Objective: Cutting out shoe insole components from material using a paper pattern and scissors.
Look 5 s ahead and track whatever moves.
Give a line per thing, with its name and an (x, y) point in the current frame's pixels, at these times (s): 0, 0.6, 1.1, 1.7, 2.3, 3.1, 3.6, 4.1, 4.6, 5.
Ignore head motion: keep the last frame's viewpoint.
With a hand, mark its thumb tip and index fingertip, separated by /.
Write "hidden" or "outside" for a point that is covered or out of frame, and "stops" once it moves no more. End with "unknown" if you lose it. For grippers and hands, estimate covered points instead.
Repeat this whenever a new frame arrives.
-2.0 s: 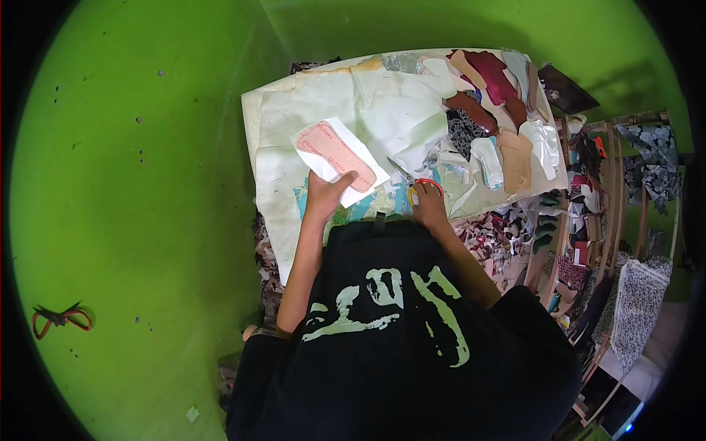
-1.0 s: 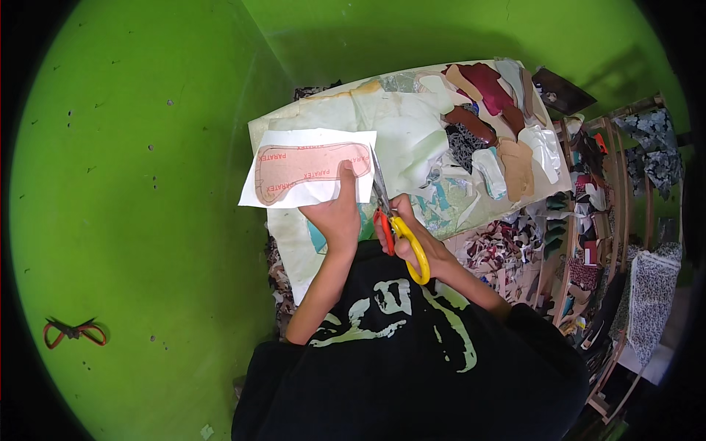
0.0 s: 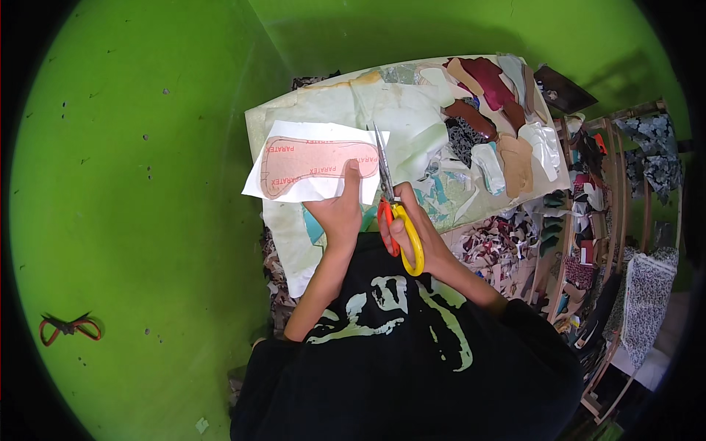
scissors with yellow and red handles: (392, 201) (407, 204) (406, 215) (407, 219) (407, 222) (402, 209) (402, 204) (406, 203) stops
pink printed paper pattern: (318, 160) (308, 156) (308, 153) (312, 151) (331, 158) (344, 162) (359, 165) (365, 166) (367, 168) (373, 175)
white and teal material piece: (317, 163) (304, 160) (307, 155) (312, 156) (331, 166) (344, 169) (356, 175) (362, 175) (363, 178) (365, 186)
left hand: (355, 164)/(320, 151) (346, 168)/(311, 146) (347, 173)/(321, 146) (351, 179)/(328, 148) (358, 193)/(341, 151) (366, 200)/(355, 151) (374, 202)/(361, 154) (382, 201)/(359, 144) (382, 205)/(365, 147) (386, 211)/(368, 153)
right hand: (390, 223)/(391, 209) (398, 232)/(413, 210) (399, 239)/(413, 222) (406, 250)/(414, 231) (407, 258)/(415, 227) (393, 242)/(412, 216) (392, 229)/(409, 211) (395, 226)/(408, 210) (399, 232)/(407, 210) (403, 230)/(406, 209)

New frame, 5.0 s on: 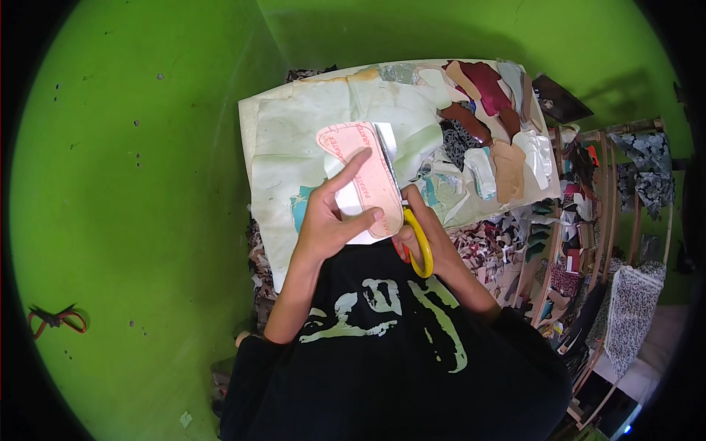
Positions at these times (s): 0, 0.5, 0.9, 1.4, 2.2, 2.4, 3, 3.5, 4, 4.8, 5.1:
scissors with yellow and red handles: (403, 203) (404, 203) (413, 186) (394, 199) (393, 214) (406, 202) (409, 219) (405, 217) (414, 218) (410, 224) (410, 227)
pink printed paper pattern: (368, 175) (371, 182) (375, 188) (362, 204) (355, 215) (352, 213) (345, 224) (349, 222) (341, 228) (338, 239) (337, 242)
white and teal material piece: (360, 185) (357, 195) (359, 202) (349, 214) (340, 207) (335, 203) (339, 190) (336, 189) (331, 195) (332, 205) (326, 208)
left hand: (380, 212)/(364, 152) (381, 222)/(370, 162) (384, 226)/(374, 168) (360, 184)/(349, 164) (359, 189)/(346, 166) (360, 190)/(323, 152) (359, 211)/(355, 187) (366, 203)/(362, 183) (361, 214)/(358, 193) (365, 226)/(362, 205) (361, 235)/(361, 211)
right hand: (397, 233)/(399, 211) (396, 225)/(406, 211) (386, 219)/(411, 190) (373, 236)/(393, 207) (379, 248)/(400, 218) (389, 240)/(408, 209) (402, 269)/(418, 213) (411, 249)/(411, 227) (405, 269)/(421, 219) (407, 282)/(418, 215) (410, 288)/(419, 216)

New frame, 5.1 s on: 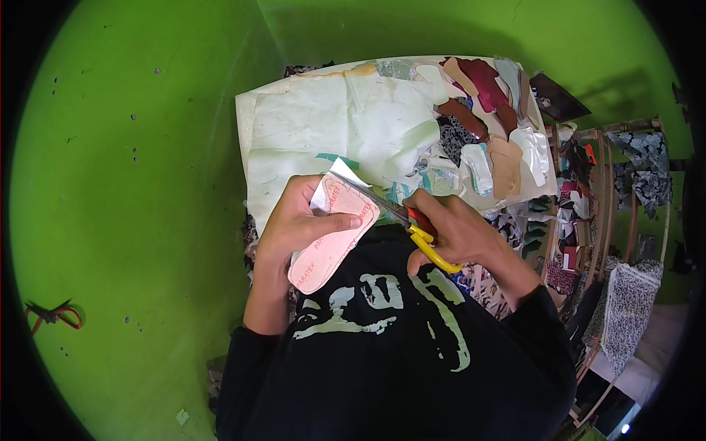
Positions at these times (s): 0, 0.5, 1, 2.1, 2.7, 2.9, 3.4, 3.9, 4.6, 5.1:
scissors with yellow and red handles: (407, 219) (416, 211) (413, 224) (412, 216) (370, 190) (378, 190) (410, 182) (416, 178) (425, 146) (377, 212)
pink printed paper pattern: (333, 234) (336, 241) (334, 247) (326, 249) (336, 185) (331, 178) (338, 177) (345, 174) (330, 173) (314, 153)
white and teal material piece: (322, 200) (330, 209) (331, 216) (328, 215) (327, 207) (325, 199) (341, 202) (347, 202) (353, 183) (337, 144)
left hand: (357, 227)/(357, 203) (366, 242)/(362, 219) (362, 244)/(361, 226) (352, 247)/(355, 227) (337, 162)/(325, 143) (323, 152)/(308, 140) (322, 157)/(300, 151) (321, 162)/(300, 152) (348, 202)/(333, 161) (332, 169)/(294, 141)
right hand: (407, 281)/(415, 209) (412, 272)/(421, 203) (414, 278)/(422, 214) (422, 272)/(413, 205) (349, 219)/(357, 184) (354, 219)/(360, 195) (384, 188)/(394, 172) (392, 178)/(401, 165) (394, 161)/(412, 138) (373, 244)/(386, 223)

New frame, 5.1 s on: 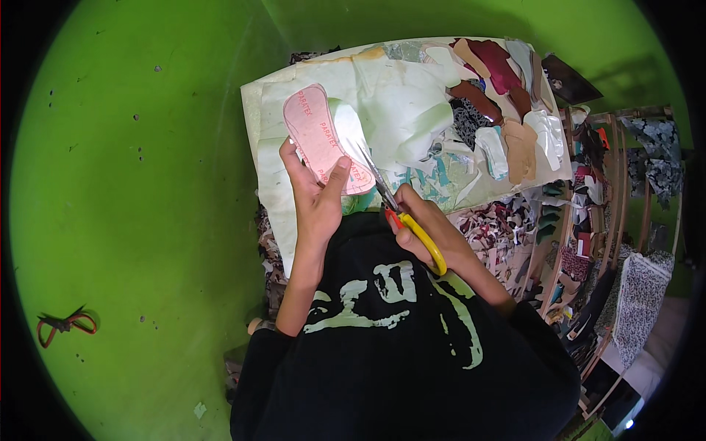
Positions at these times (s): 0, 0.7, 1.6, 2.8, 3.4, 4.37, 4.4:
scissors with yellow and red handles: (393, 203) (402, 219) (388, 200) (404, 168) (402, 205) (392, 223) (389, 221)
pink printed paper pattern: (324, 143) (328, 146) (342, 150) (338, 170) (319, 176) stops
white and teal material piece: (349, 132) (355, 140) (370, 149) (355, 148) (323, 138) stops
left hand: (345, 159)/(303, 131) (347, 164)/(310, 131) (360, 173)/(337, 147) (347, 165)/(324, 145) (298, 150)/(283, 136) (296, 144)/(275, 129) (298, 145)/(277, 130)
right hand: (390, 237)/(402, 213) (397, 252)/(416, 222) (370, 231)/(393, 198) (378, 198)/(383, 173) (398, 250)/(396, 212) (396, 260)/(388, 229) (393, 258)/(385, 226)

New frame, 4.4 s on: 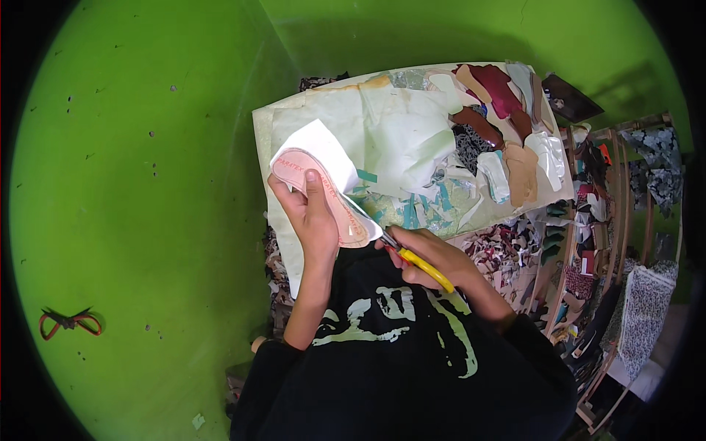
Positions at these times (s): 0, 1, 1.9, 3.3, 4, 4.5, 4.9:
scissors with yellow and red handles: (392, 244) (395, 237) (393, 219) (436, 213) (451, 223) (445, 226) (440, 225)
pink printed paper pattern: (327, 196) (352, 200) (362, 205) (369, 225) (359, 242) (357, 264) (356, 269)
white and teal material piece: (332, 163) (359, 169) (363, 158) (376, 264) (367, 238) (375, 227) (383, 217)
left hand: (308, 171)/(288, 156) (336, 175)/(318, 164) (354, 181)/(345, 172) (381, 201)/(378, 171) (378, 220)/(383, 191) (379, 237)/(390, 208) (382, 241)/(394, 218)
right hand: (394, 279)/(387, 248) (373, 276)/(397, 229) (370, 259)/(403, 211) (426, 268)/(443, 206) (444, 282)/(461, 207) (448, 293)/(462, 213) (442, 295)/(458, 213)

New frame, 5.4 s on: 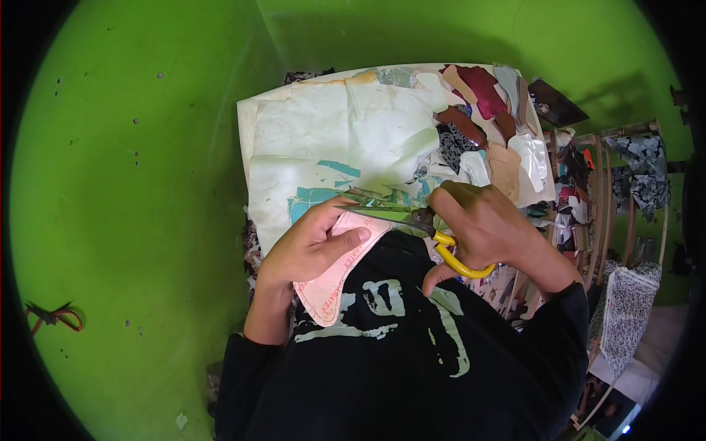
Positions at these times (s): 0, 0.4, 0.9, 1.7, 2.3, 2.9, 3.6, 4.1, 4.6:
scissors with yellow and red handles: (425, 220) (426, 220) (426, 223) (414, 205) (372, 191) stops
pink printed paper pattern: (340, 265) (337, 261) (335, 263) (333, 247) (323, 197) (293, 202) (342, 190) stops
white and teal material piece: (365, 209) (364, 208) (358, 209) hidden hidden hidden (274, 207) (351, 220) (444, 228)
left hand: (365, 235)/(376, 211) (364, 236)/(375, 210) (362, 233)/(371, 208) (349, 215)/(353, 192) (313, 202)/(304, 186) (255, 207)/(282, 193) (251, 211)/(268, 199) (335, 234)/(344, 225) (434, 229)/(429, 215)
right hand: (429, 290)/(447, 210) (430, 292)/(446, 208) (432, 293)/(446, 210) (411, 254)/(428, 196) (372, 209)/(381, 190) (347, 196)/(348, 195) (353, 197)/(359, 193) (380, 205)/(381, 204) (446, 215)/(449, 226)

